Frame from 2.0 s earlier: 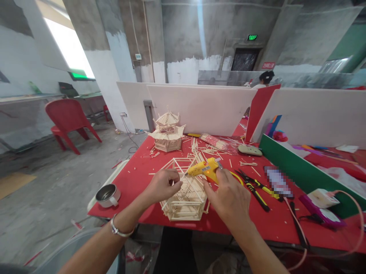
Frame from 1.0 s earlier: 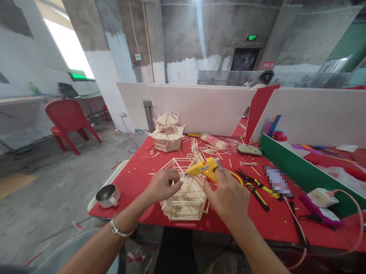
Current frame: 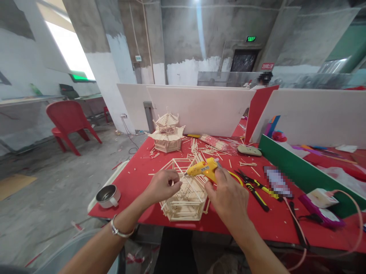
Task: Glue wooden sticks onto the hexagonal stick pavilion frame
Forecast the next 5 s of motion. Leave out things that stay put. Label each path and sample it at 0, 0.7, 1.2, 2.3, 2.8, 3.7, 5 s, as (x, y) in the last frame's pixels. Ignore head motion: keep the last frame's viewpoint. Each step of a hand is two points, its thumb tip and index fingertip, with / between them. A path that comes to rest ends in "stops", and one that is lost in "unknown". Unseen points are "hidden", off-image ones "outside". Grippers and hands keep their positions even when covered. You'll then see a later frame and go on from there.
right hand: (213, 179)/(214, 171) (213, 179)/(214, 171) (213, 179)/(214, 171) (210, 180)/(213, 169) (211, 179)/(217, 174) (206, 186)/(209, 179) (209, 185)/(208, 178)

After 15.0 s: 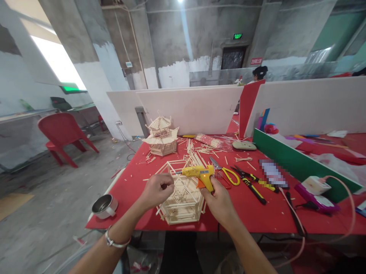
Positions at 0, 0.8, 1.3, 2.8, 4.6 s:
yellow hot glue gun: (204, 174) (204, 174) (204, 174) (234, 195) (235, 192)
right hand: (203, 187)/(202, 180) (203, 187)/(202, 180) (203, 187)/(202, 180) (235, 206)/(233, 201) (187, 176)/(180, 181)

